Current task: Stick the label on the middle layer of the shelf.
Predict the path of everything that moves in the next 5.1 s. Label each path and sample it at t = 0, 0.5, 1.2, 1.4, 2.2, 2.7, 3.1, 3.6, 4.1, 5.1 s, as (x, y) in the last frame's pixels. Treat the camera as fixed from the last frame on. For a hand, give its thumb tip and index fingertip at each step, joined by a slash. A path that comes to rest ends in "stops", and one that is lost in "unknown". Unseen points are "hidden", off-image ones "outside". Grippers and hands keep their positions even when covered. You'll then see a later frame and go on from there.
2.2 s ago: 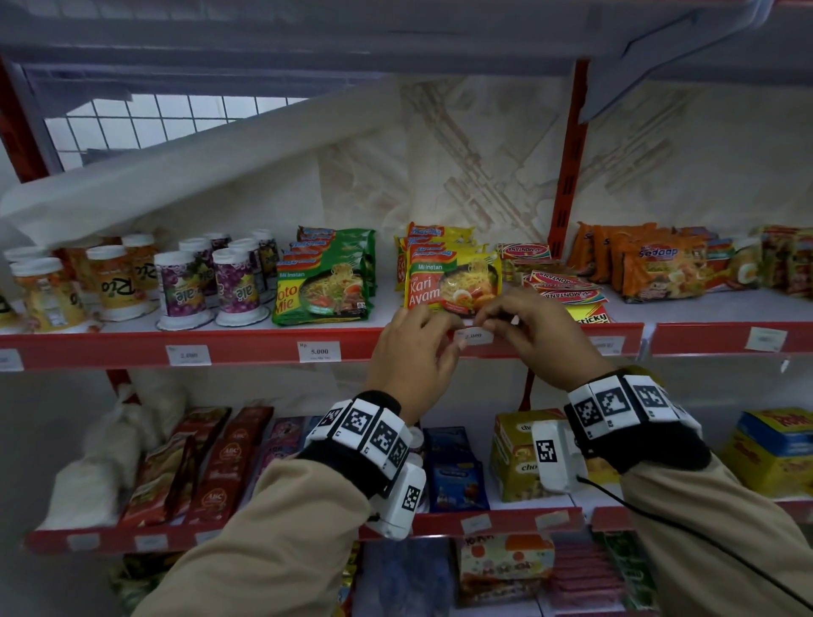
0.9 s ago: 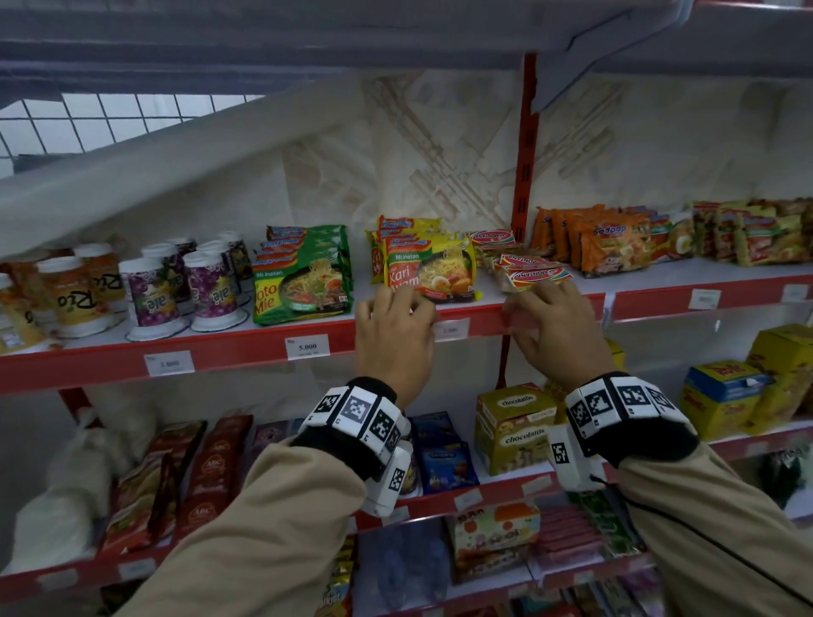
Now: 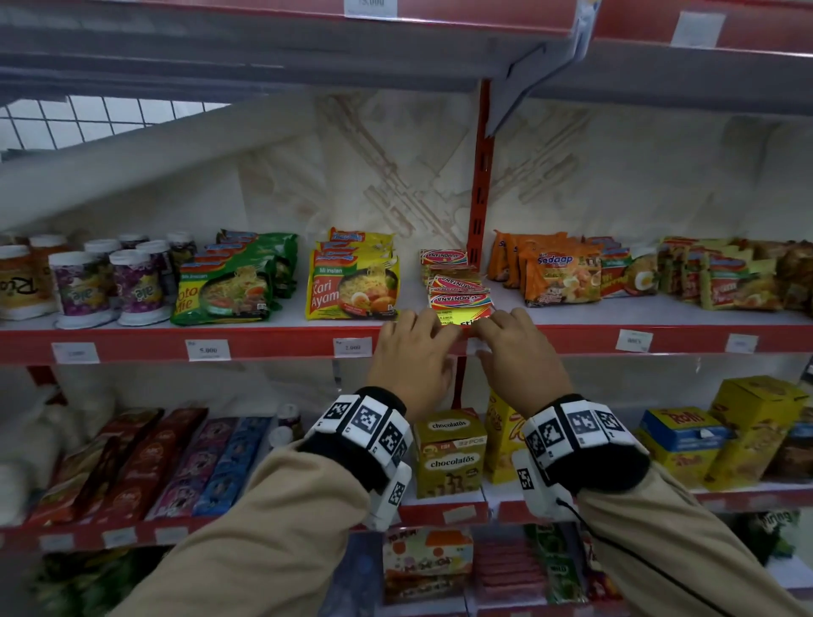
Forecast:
white price label (10.000): (475, 345) (486, 319) (480, 333) (484, 309) (476, 345) stops
left hand: (450, 356)/(451, 331) (467, 334)/(450, 329) (461, 334)/(448, 334) (461, 329)/(450, 323) (462, 334)/(454, 334) (462, 333)/(453, 332) (461, 331)/(453, 331) (471, 336)/(467, 332) (572, 362)/(539, 317) (588, 363)/(540, 319)
right hand: (482, 348)/(475, 329) (489, 310)/(489, 297) (489, 317)/(476, 312) (501, 298)/(493, 298) (493, 342)/(489, 339) (490, 345)/(492, 341) (491, 344)/(495, 336) (519, 346)/(532, 335) (607, 342)/(614, 339) (587, 348)/(583, 324)

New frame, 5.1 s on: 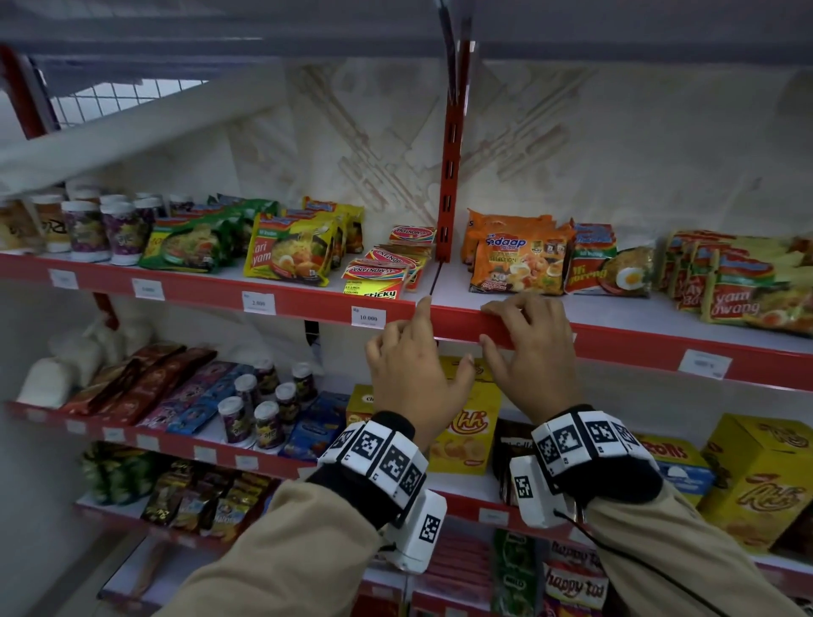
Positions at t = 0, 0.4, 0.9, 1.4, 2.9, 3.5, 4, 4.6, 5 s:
white price label (5.000): (563, 342) (563, 342) (563, 342) (563, 342) (564, 330) (557, 333) (567, 334) (534, 321) (530, 321)
left hand: (466, 350)/(426, 297) (450, 353)/(442, 315) (511, 339)/(504, 317) (536, 347)/(540, 322) (552, 325)/(546, 325) (553, 329)/(542, 332) (552, 331)/(544, 331) (518, 336)/(512, 310) (519, 331)/(516, 307)
right hand: (485, 337)/(486, 310) (483, 337)/(492, 323) (548, 350)/(552, 328) (575, 350)/(585, 325) (578, 322)/(577, 313) (561, 326)/(563, 324) (577, 321)/(577, 319) (547, 312)/(539, 312) (542, 315)/(534, 314)

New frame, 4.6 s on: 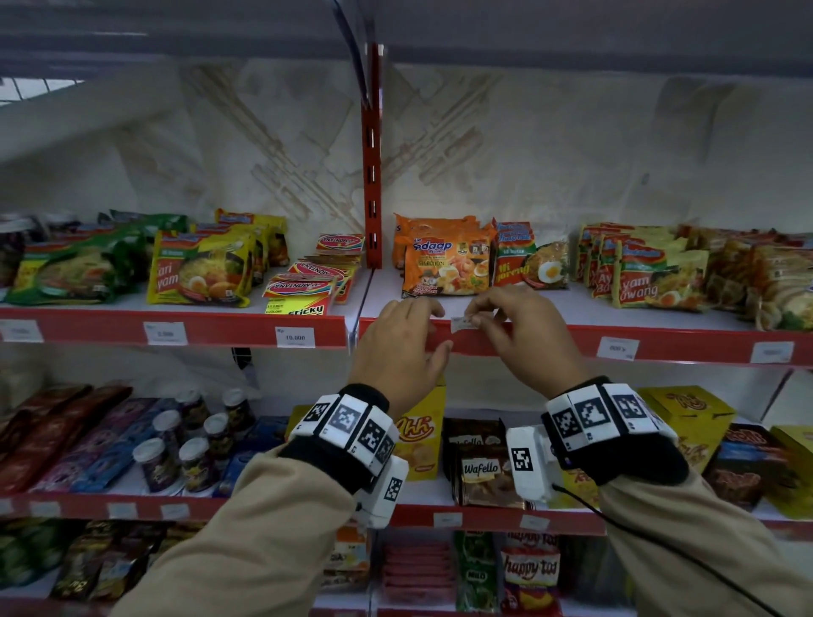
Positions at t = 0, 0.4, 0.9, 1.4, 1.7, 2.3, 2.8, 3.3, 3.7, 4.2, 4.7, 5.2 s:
white price label (5.000): (464, 324) (460, 325) (461, 341) stops
white price label (3.000): (617, 349) (617, 349) (617, 349) (617, 349) (617, 349) (617, 349) (617, 349) (617, 349) (612, 342) (603, 319) (589, 328) (582, 332)
left hand: (449, 341)/(442, 315) (450, 336)/(445, 312) (447, 332)/(437, 333) (447, 330)/(436, 330) (446, 332)/(435, 331) (470, 337)/(465, 319) (568, 358)/(567, 331) (576, 357)/(568, 336) (587, 350)/(570, 340) (597, 326)/(574, 328) (577, 328)/(562, 330) (570, 328)/(564, 321)
right hand: (474, 314)/(467, 315) (471, 318)/(463, 317) (477, 337)/(475, 333) (476, 340)/(476, 335) (476, 339)/(477, 334) (560, 358)/(571, 336) (604, 357)/(621, 337) (606, 355)/(619, 341) (609, 336)/(618, 338) (614, 312)/(618, 303) (604, 313)/(594, 310) (597, 323)/(589, 321)

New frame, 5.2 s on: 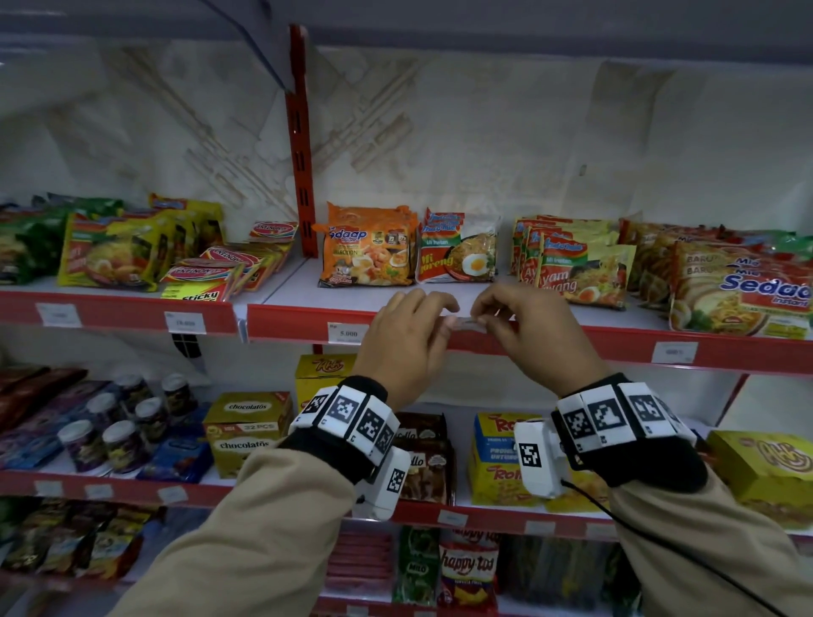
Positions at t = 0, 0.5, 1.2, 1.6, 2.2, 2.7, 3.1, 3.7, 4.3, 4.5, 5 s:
white price label (3.000): (466, 324) (463, 340) stops
white price label: (673, 352) (673, 352) (673, 352) (673, 352) (673, 352) (673, 352) (673, 340) (660, 343) (633, 331) (631, 333) (622, 348)
left hand: (451, 321)/(451, 313) (443, 337)/(441, 331) (443, 334)/(446, 332) (438, 328)/(442, 326) (599, 363)/(608, 324) (646, 368)/(637, 341) (649, 358)/(637, 348) (651, 341)/(627, 344) (623, 345)/(611, 322) (624, 343)/(611, 328) (616, 337)/(596, 335)
right hand: (481, 316)/(472, 314) (483, 338)/(480, 333) (482, 338)/(482, 332) (520, 346)/(531, 331) (661, 365)/(676, 341) (678, 361)/(678, 337) (683, 336)/(685, 334) (679, 336)/(671, 332) (655, 326)/(647, 321) (650, 327)/(644, 325) (641, 350)/(643, 341)

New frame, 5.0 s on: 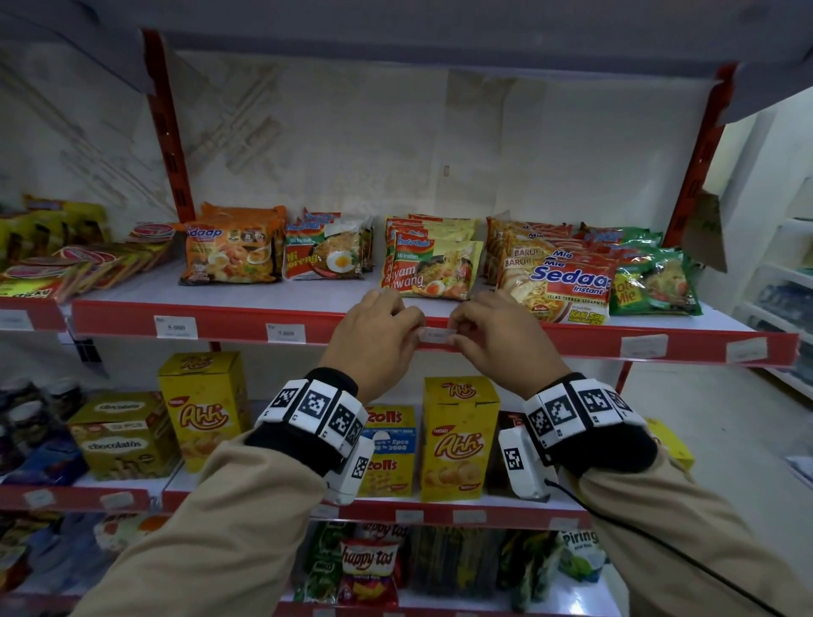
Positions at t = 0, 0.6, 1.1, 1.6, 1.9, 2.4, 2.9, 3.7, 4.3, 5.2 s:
faded white price label: (643, 346) (643, 346) (643, 346) (643, 346) (643, 346) (643, 346) (643, 346) (646, 349) (613, 330) (628, 315)
left hand: (420, 325)/(411, 324) (416, 325)/(409, 327) (415, 323)/(412, 325) (413, 325)/(410, 326) (409, 327)/(404, 326) (519, 353)/(521, 317) (606, 354)/(594, 328) (595, 357)/(591, 339) (630, 333)/(599, 333) (588, 347)/(565, 336)
right hand: (447, 337)/(452, 329) (447, 338)/(448, 333) (447, 337)/(447, 328) (450, 337)/(451, 327) (456, 343)/(462, 328) (561, 356)/(581, 335) (628, 359)/(645, 338) (639, 348)/(640, 336) (633, 318)/(641, 323) (624, 311)/(620, 310)

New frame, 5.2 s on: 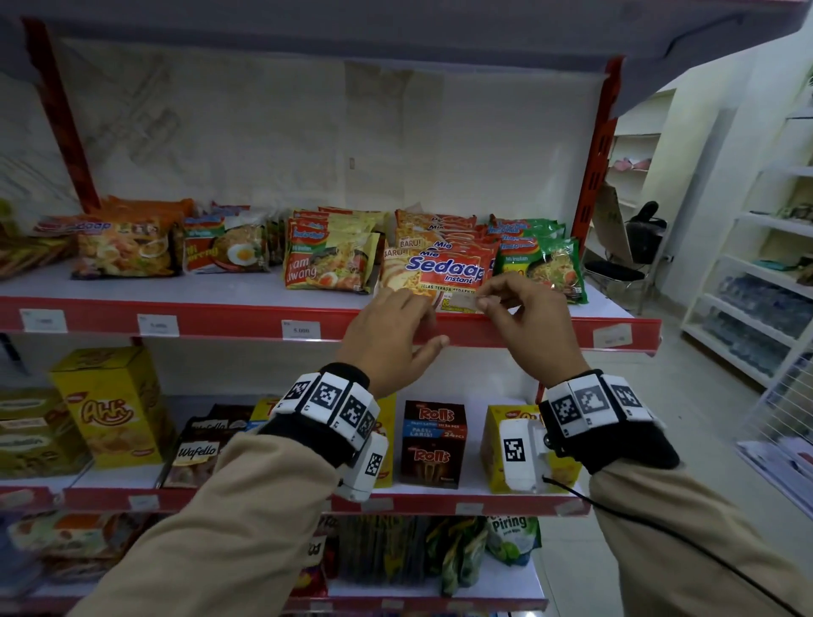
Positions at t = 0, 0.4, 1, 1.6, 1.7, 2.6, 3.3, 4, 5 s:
faded white price label: (484, 303) (435, 320) (439, 333) stops
faded white price label: (612, 336) (612, 336) (612, 336) (612, 336) (612, 336) (612, 336) (612, 336) (612, 336) (622, 318)
left hand: (444, 334)/(427, 324) (428, 330)/(423, 310) (421, 324)/(418, 319) (422, 327)/(416, 322) (422, 327)/(416, 323) (421, 321)/(418, 318) (422, 324)/(411, 320) (585, 366)/(581, 328) (590, 331)/(576, 329)
right hand: (481, 299)/(476, 298) (449, 317)/(444, 312) (457, 335)/(458, 325) (459, 336)/(461, 329) (459, 337)/(460, 330) (460, 334)/(461, 328) (485, 338)/(487, 323) (623, 348)/(625, 328) (626, 315)/(626, 314)

